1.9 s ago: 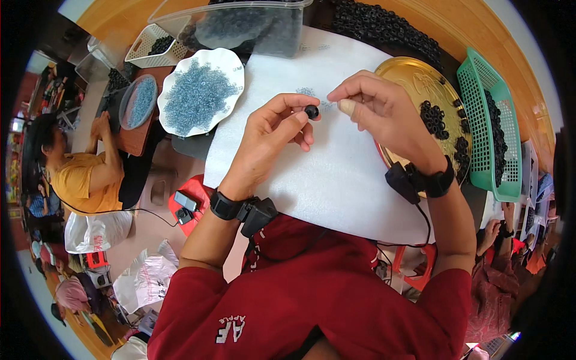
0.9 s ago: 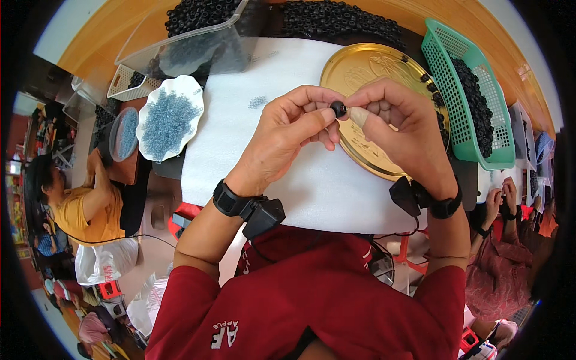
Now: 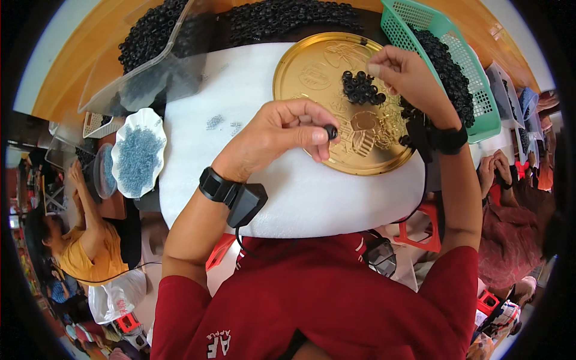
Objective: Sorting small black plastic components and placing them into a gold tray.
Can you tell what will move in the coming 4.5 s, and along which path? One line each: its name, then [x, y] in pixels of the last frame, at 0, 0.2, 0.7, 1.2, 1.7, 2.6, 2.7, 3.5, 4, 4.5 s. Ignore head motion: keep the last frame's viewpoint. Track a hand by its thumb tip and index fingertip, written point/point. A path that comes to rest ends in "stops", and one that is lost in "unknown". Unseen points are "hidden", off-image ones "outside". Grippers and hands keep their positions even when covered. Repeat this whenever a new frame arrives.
black plastic ring housing: [330, 132] [334, 144] [338, 154] [337, 158] [331, 147] [305, 101] [307, 100] [335, 121] [330, 112] [326, 113]
small black plastic plunger: hidden hidden hidden hidden [360, 101] [404, 117] [402, 120] [351, 108] [349, 103] [347, 99]
left hand: [325, 134]/[334, 124] [329, 146]/[338, 137] [333, 159]/[342, 148] [334, 165]/[342, 154] [327, 153]/[337, 141] [299, 106]/[311, 94] [297, 103]/[310, 91] [332, 130]/[343, 115] [325, 119]/[336, 106] [322, 115]/[334, 103]
right hand: [369, 70]/[371, 70] [375, 97]/[375, 93] [375, 102]/[372, 94] [383, 105]/[378, 99] [372, 102]/[371, 99] [407, 125]/[407, 117] [405, 130]/[405, 121] [361, 115]/[359, 105] [362, 109]/[355, 102] [356, 109]/[353, 97]

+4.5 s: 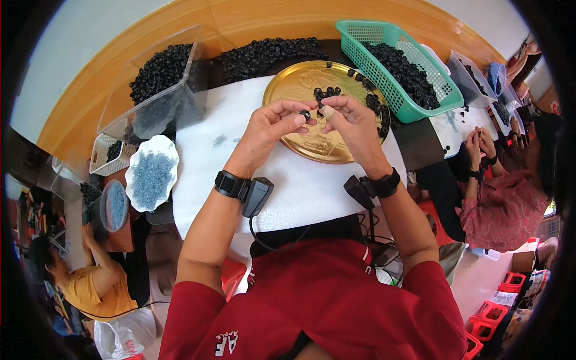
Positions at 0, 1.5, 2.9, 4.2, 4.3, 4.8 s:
black plastic ring housing: [304, 116] [289, 106] [291, 110] [292, 109] stops
small black plastic plunger: [320, 105] [294, 92] [296, 109] stops
left hand: [301, 117]/[309, 108] [287, 107]/[291, 99] [290, 112]/[291, 107] [294, 116]/[295, 105] [293, 114]/[293, 103] [288, 110]/[292, 99]
right hand: [327, 111]/[324, 104] [304, 91]/[294, 86] [305, 110]/[298, 103] [303, 106]/[299, 103] [303, 105]/[299, 102] [305, 103]/[299, 99]

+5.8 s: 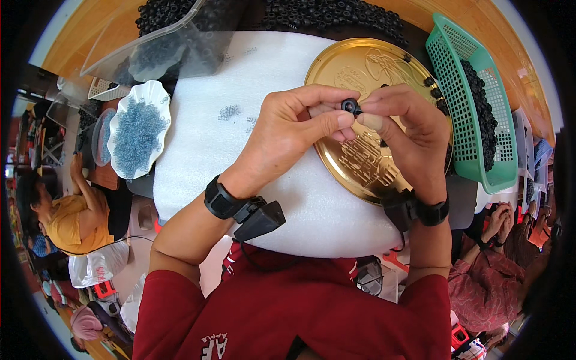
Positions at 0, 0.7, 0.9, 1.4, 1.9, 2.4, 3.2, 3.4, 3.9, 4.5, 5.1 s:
black plastic ring housing: [349, 106] [360, 124] [366, 131] [365, 128] [364, 139] [397, 79] hidden hidden hidden hidden hidden
small black plastic plunger: [358, 111] [373, 128] [378, 137] [377, 134] [374, 142] [403, 84] hidden hidden hidden hidden hidden
black plastic ring housing: hidden hidden hidden hidden hidden hidden [408, 115] [407, 115] [371, 111] [210, 61] [187, 117]
left hand: [348, 119]/[357, 98] [354, 140]/[370, 111] [357, 150]/[378, 119] [361, 149]/[382, 117] [361, 144]/[381, 116] [348, 115]/[356, 70] [339, 100]/[342, 68] [339, 101]/[345, 74] [358, 122]/[365, 101] [194, 67]/[216, 49] [176, 121]/[189, 108]
right hand: [370, 118]/[370, 112] [378, 134]/[362, 113] [390, 148]/[352, 124] [388, 137]/[352, 127] [385, 145]/[347, 130] [422, 81]/[391, 81] [418, 114]/[419, 109] [411, 122]/[413, 112] [379, 122]/[378, 102] [278, 111]/[274, 102] [263, 108]/[264, 106]

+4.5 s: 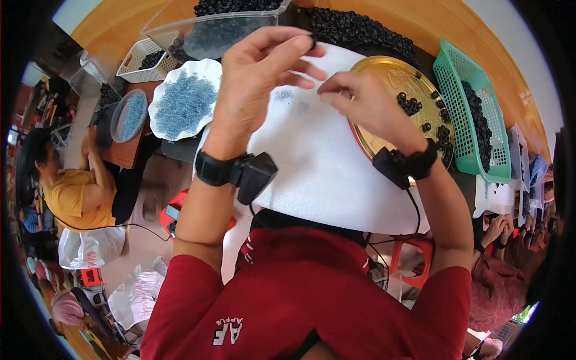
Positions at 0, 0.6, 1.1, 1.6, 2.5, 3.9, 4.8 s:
black plastic ring housing: [311, 41] [260, 85] [259, 96] [279, 84] [388, 94] [383, 101] [379, 88]
left hand: [304, 40]/[310, 37] [253, 85]/[260, 80] [254, 98]/[260, 91] [274, 86]/[279, 77] [385, 96]/[388, 91] [380, 103]/[382, 98] [376, 93]/[380, 86]
right hand: [329, 97]/[324, 92] [308, 99]/[308, 99] [319, 89]/[309, 89] [335, 97]/[331, 89] [404, 98]/[400, 86] [414, 118]/[408, 112] [410, 88]/[393, 76]

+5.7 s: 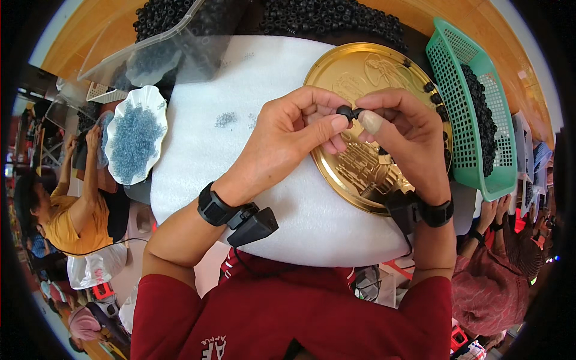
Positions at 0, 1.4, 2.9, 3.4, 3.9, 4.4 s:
black plastic ring housing: hidden [348, 124] [345, 107] [341, 102] [340, 101] [341, 105]
small black plastic plunger: [358, 113] [358, 131] [356, 105] stops
right hand: [369, 122]/[362, 102] [370, 133]/[342, 128] [367, 105]/[352, 107] [361, 106]/[346, 105] [364, 104]/[348, 103] [364, 107]/[351, 100]

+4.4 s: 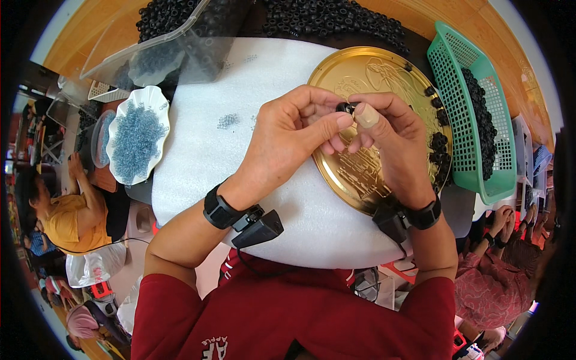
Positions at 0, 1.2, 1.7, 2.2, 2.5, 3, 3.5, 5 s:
black plastic ring housing: [344, 109] [341, 110] [346, 119] [349, 120] [350, 121] [357, 128] [356, 129] [346, 111]
small black plastic plunger: [355, 108] [353, 112] [357, 124] [360, 124] [362, 126] [370, 131] [366, 133] [357, 113]
left hand: [342, 120]/[343, 105] [339, 125]/[338, 101] [340, 131]/[348, 109] [342, 134]/[350, 111] [344, 131]/[354, 109] [350, 144]/[363, 111] [350, 137]/[367, 110] [342, 123]/[355, 95]
right hand: [366, 111]/[353, 104] [363, 119]/[354, 109] [368, 124]/[361, 121] [369, 125]/[356, 120] [369, 121]/[345, 130] [380, 124]/[358, 139] [377, 126]/[346, 133] [371, 113]/[357, 117]

